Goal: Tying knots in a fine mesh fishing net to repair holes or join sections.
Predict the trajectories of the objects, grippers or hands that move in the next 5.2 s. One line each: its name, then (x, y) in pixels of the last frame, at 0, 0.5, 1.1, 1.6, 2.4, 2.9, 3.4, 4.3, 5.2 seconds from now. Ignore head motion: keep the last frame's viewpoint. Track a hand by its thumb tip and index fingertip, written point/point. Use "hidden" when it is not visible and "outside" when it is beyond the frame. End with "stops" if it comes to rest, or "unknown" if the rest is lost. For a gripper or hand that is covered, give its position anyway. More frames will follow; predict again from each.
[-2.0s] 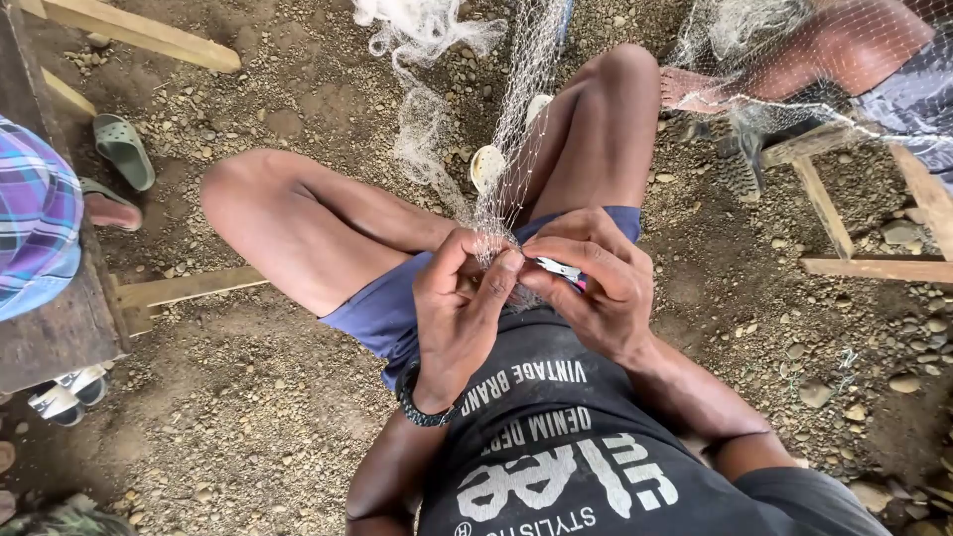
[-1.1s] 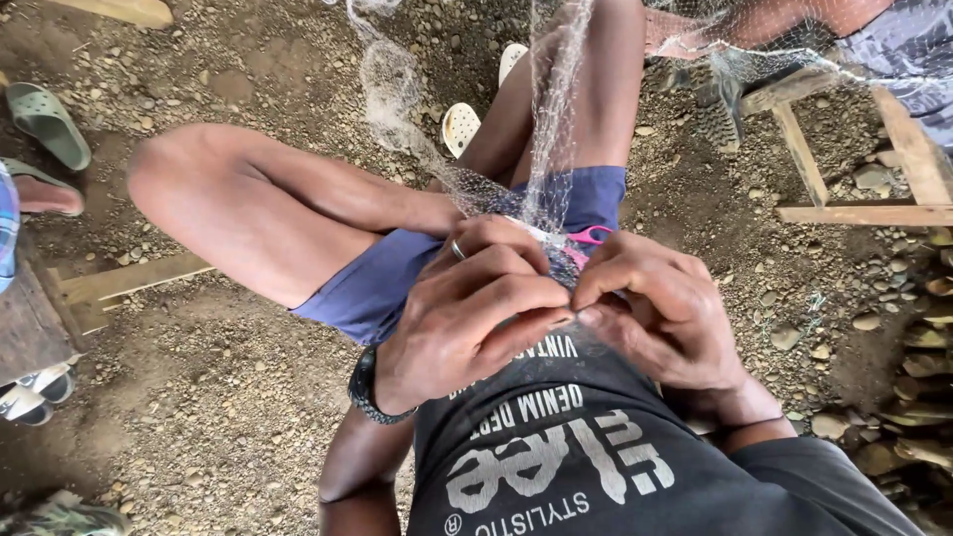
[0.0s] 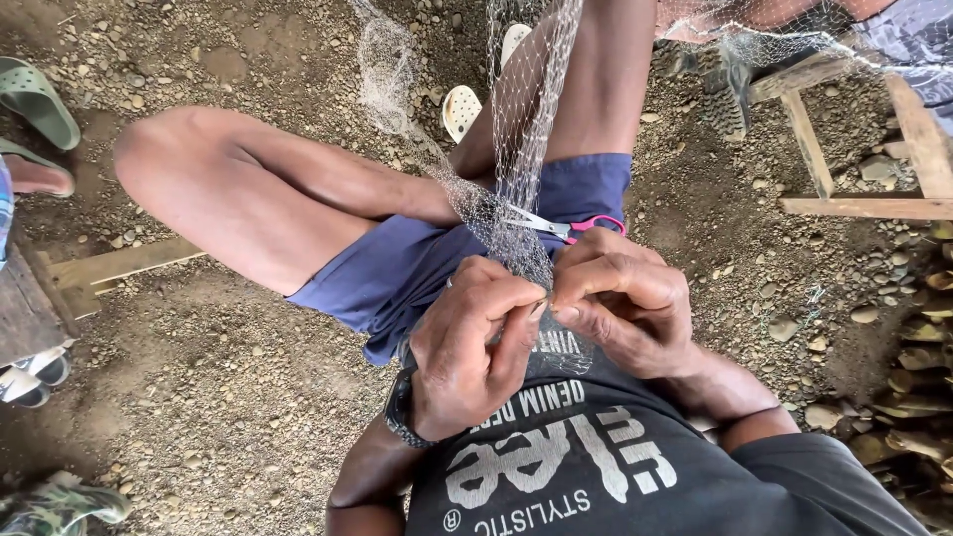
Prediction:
white fine mesh fishing net: (518, 171) (531, 169) (497, 162) (509, 162) (527, 164) (524, 162) (487, 155) (508, 158) (519, 162)
left hand: (533, 295)/(544, 294) (532, 292)/(541, 293) (521, 281)/(523, 269) (526, 285)/(528, 277) (528, 288)/(533, 289) (544, 282)/(548, 280) (520, 261)/(519, 254) (524, 275)/(525, 266) (521, 284)/(525, 284)
right hand: (550, 310)/(550, 304) (556, 319)/(550, 319) (575, 292)/(562, 253) (551, 292)/(546, 284) (545, 299)/(544, 300) (576, 276)/(572, 281) (553, 290)/(547, 239) (549, 278)/(542, 275) (540, 301)/(542, 303)

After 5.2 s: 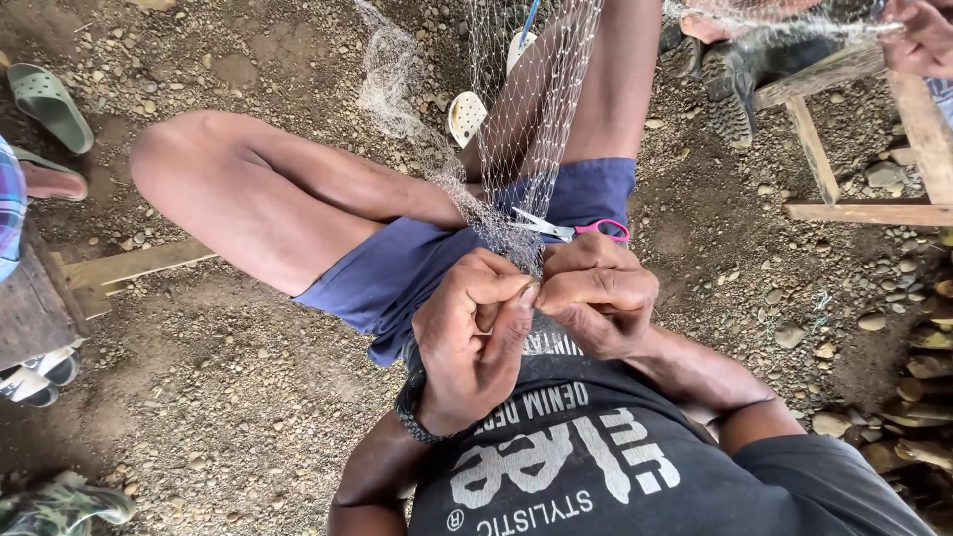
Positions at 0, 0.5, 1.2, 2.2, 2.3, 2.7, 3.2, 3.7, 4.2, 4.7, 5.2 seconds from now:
white fine mesh fishing net: (523, 167) (527, 168) (514, 159) (489, 156) (490, 157) (496, 160) (517, 163) (522, 166) (520, 159) (492, 155) (488, 161)
left hand: (524, 286)/(528, 286) (521, 288)/(521, 293) (542, 280)/(546, 274) (529, 276)/(519, 268) (532, 276)/(523, 269) (521, 275)/(521, 266) (517, 299)/(523, 294) (513, 295)/(519, 296) (536, 295)/(527, 262) (527, 286)/(521, 279) (508, 279)/(511, 279)
right hand: (543, 303)/(546, 305) (544, 305)/(548, 308) (570, 269)/(568, 272) (543, 274)/(544, 270) (549, 276)/(547, 269) (546, 287)/(541, 275) (545, 315)/(544, 316) (550, 304)/(544, 316) (596, 304)/(592, 304) (537, 303)/(535, 268) (540, 272)/(533, 269)

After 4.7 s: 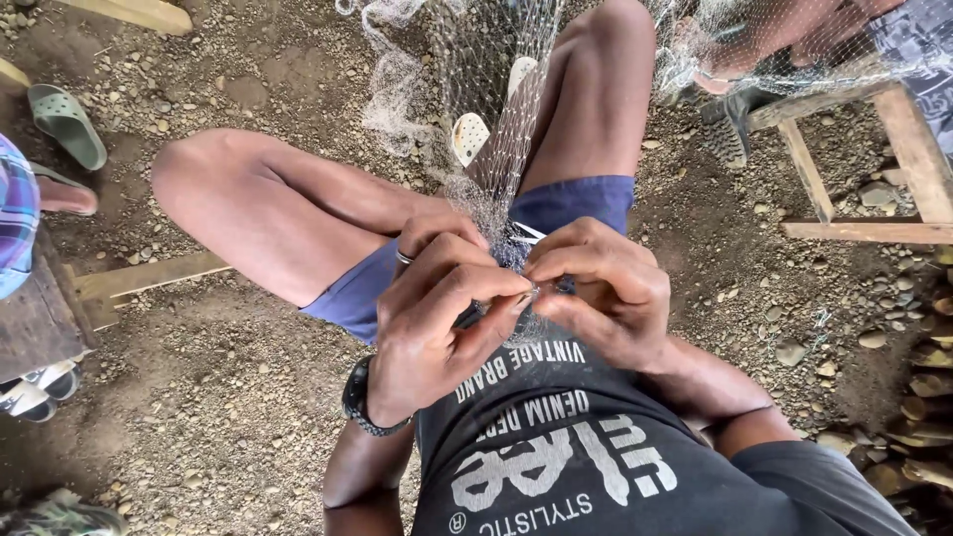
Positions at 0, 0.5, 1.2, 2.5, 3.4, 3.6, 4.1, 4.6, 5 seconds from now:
left hand: (527, 289)/(522, 282) (509, 285)/(512, 284) (509, 283)/(516, 275) (507, 277)/(517, 272) (521, 281)/(522, 277) (524, 282)/(526, 279) (501, 271)/(512, 266) (510, 291)/(509, 283) (511, 291)/(511, 292)
right hand: (537, 307)/(535, 274) (539, 277)/(533, 275) (534, 284)/(531, 294) (569, 286)/(549, 242) (539, 277)/(535, 282) (541, 275)/(537, 284) (527, 285)/(526, 288) (525, 309)/(522, 305) (532, 307)/(522, 304)

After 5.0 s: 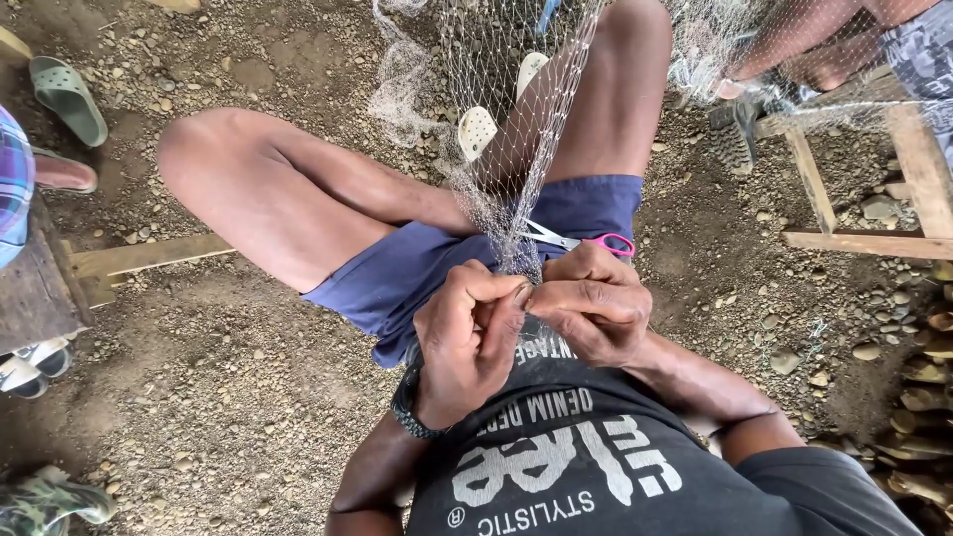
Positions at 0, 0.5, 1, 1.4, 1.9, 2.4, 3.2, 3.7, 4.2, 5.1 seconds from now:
white fine mesh fishing net: (509, 167) (513, 164) (496, 154) (493, 156) (500, 156) (499, 156) (517, 159) (524, 160) (484, 147) (497, 151)
left hand: (522, 289)/(522, 289) (527, 287)/(531, 272) (529, 248)/(526, 242) (529, 253)/(521, 255) (544, 275)/(534, 241) (523, 252)/(534, 249) (529, 276)/(529, 278) (536, 279)/(533, 282) (519, 235)/(512, 236) (530, 255)/(529, 249)
right hand: (541, 305)/(532, 301) (567, 302)/(558, 302) (611, 267)/(582, 217) (557, 263)/(555, 259) (561, 252)/(551, 254) (543, 267)/(539, 269) (548, 295)/(541, 299) (545, 301)/(542, 306) (607, 237)/(592, 221) (553, 259)/(552, 254)

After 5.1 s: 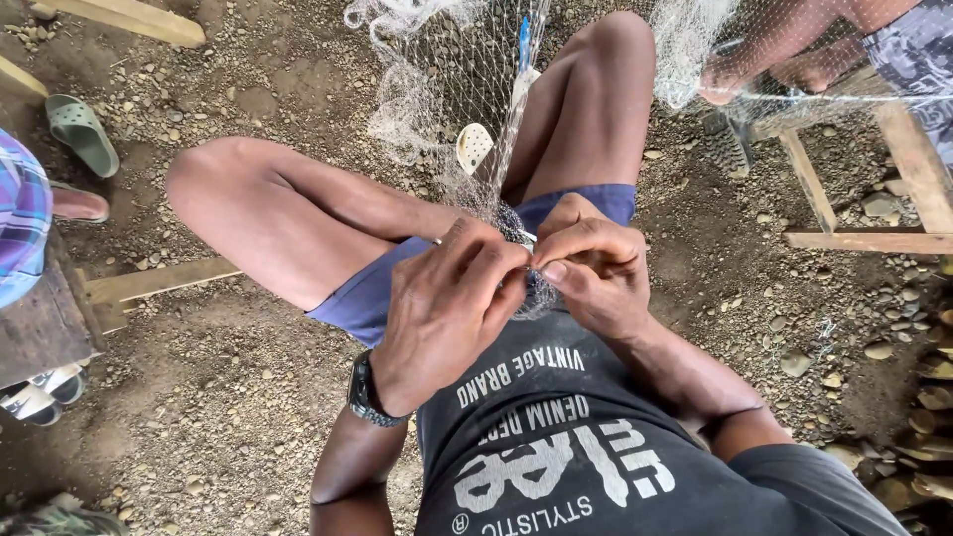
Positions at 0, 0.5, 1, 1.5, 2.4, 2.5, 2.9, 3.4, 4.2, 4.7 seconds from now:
white fine mesh fishing net: (482, 167) (479, 167) (482, 167) (473, 166) (486, 170) (490, 171) (496, 175) (499, 174) (499, 120) (483, 141)
left hand: (519, 265)/(517, 259) (530, 261)/(517, 248) (513, 258)/(520, 252) (494, 245)/(498, 248) (504, 276)/(507, 271) (509, 282)/(509, 277) (512, 288)/(510, 289) (518, 291)/(515, 289) (517, 229)/(516, 216) (527, 247)/(524, 240)
right hand: (541, 268)/(539, 263) (546, 252)/(539, 249) (536, 248)/(527, 261) (570, 222)/(521, 240) (522, 295)/(516, 295) (526, 299)/(521, 298) (532, 307)/(526, 311) (541, 308)/(529, 312) (593, 244)/(582, 236) (547, 254)/(543, 245)

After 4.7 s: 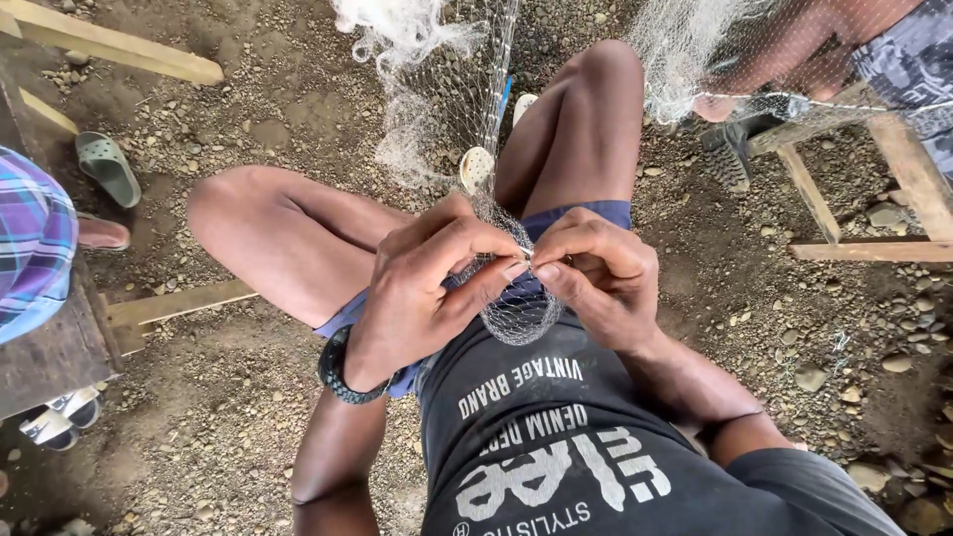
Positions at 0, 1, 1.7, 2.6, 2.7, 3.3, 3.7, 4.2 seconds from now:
white fine mesh fishing net: (476, 164) (483, 174) (495, 179) (476, 174) (477, 173) (475, 176) (484, 176) (484, 176)
left hand: (519, 261)/(516, 254) (510, 255)/(520, 254) (518, 281)/(518, 287) (514, 261)/(519, 261) (513, 258)/(515, 261) (516, 280)/(523, 242) (520, 271)/(526, 258) (506, 275)/(509, 272)
right hand: (540, 268)/(536, 259) (548, 262)/(529, 263) (529, 299)/(532, 301) (534, 282)/(528, 244) (532, 263)/(525, 258) (538, 247)/(535, 255) (537, 268)/(536, 270) (525, 288)/(527, 288)

